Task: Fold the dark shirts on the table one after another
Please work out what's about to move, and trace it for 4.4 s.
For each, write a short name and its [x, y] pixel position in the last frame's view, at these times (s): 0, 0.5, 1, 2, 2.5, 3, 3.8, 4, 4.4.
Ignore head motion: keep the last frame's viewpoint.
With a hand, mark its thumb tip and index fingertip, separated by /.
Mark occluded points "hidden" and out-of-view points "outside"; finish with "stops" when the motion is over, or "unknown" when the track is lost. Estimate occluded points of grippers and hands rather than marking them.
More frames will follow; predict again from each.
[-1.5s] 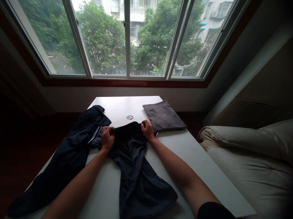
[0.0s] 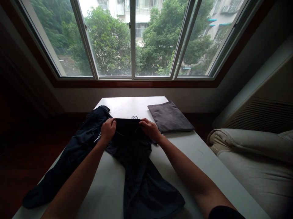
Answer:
dark polo shirt with white trim: [138, 163] [138, 160] [137, 159] [136, 107] [139, 117] [140, 126] [137, 153] [136, 153] [134, 151]
right hand: [143, 127]/[138, 124] [148, 117]/[150, 115] [148, 119]/[147, 110] [190, 19]/[186, 32] unknown

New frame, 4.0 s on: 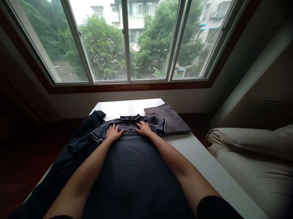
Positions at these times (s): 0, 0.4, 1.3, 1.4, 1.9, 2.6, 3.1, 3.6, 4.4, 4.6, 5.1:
dark polo shirt with white trim: [133, 159] [130, 158] [131, 157] [131, 157] [131, 157] [131, 158] [131, 158] [131, 158] [128, 155] stops
left hand: [123, 130]/[119, 125] [120, 129]/[116, 124] [121, 135]/[121, 135] [121, 135]/[121, 135] [121, 136]/[122, 136] [121, 135]/[121, 137] [121, 136]/[121, 137] [121, 135]/[121, 137] [170, 214]/[174, 191] [170, 210]/[168, 200] [171, 213]/[171, 206]
right hand: [135, 129]/[136, 124] [135, 130]/[135, 125] [139, 127]/[140, 128] [139, 127]/[140, 128] [139, 128]/[140, 128] [139, 128]/[140, 129] [139, 129]/[139, 129] [139, 129]/[139, 129] [159, 117]/[159, 118] [159, 116]/[159, 116] [155, 121]/[157, 116]

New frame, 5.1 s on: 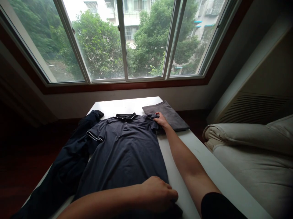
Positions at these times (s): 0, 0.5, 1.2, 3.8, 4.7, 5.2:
left hand: [171, 209]/[172, 202] [173, 204]/[176, 196] [172, 203]/[172, 197] [166, 189]/[168, 190] [162, 195]/[162, 196] [159, 194]/[160, 191]
right hand: [154, 119]/[155, 115] [156, 115]/[158, 115] [151, 119]/[149, 113] [157, 112]/[157, 115] [143, 119]/[141, 119] [141, 121]/[145, 118]

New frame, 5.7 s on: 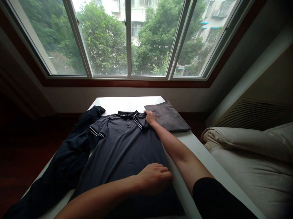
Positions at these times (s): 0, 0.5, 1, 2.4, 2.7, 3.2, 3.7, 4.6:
left hand: [169, 185]/[171, 182] [168, 197]/[173, 189] [157, 177]/[163, 170] [118, 125]/[117, 120] [120, 126]/[116, 121] [122, 122]/[118, 117] unknown
right hand: [147, 115]/[144, 112] [141, 119]/[141, 117] [136, 125]/[139, 119] [141, 122]/[140, 120] [137, 127]/[139, 121] [137, 121]/[139, 117] [137, 119]/[139, 115] [135, 121]/[137, 114]

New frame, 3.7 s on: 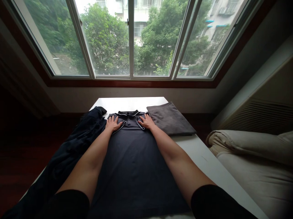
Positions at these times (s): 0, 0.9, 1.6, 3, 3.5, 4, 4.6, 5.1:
right hand: [138, 121]/[141, 117] [137, 123]/[139, 116] [140, 119]/[144, 114] [139, 121]/[142, 117] [140, 125]/[140, 120] [141, 125]/[139, 121] [139, 129]/[138, 123] [139, 129]/[139, 123]

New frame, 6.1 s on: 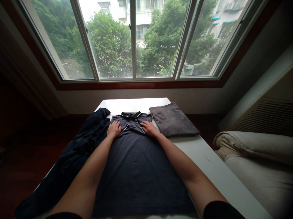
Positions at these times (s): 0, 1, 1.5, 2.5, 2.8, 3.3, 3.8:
left hand: [121, 126]/[120, 122] [123, 125]/[120, 121] [127, 123]/[125, 119] [128, 119]/[130, 116] [128, 120]/[129, 115] [130, 119]/[128, 117] [164, 180]/[170, 174]

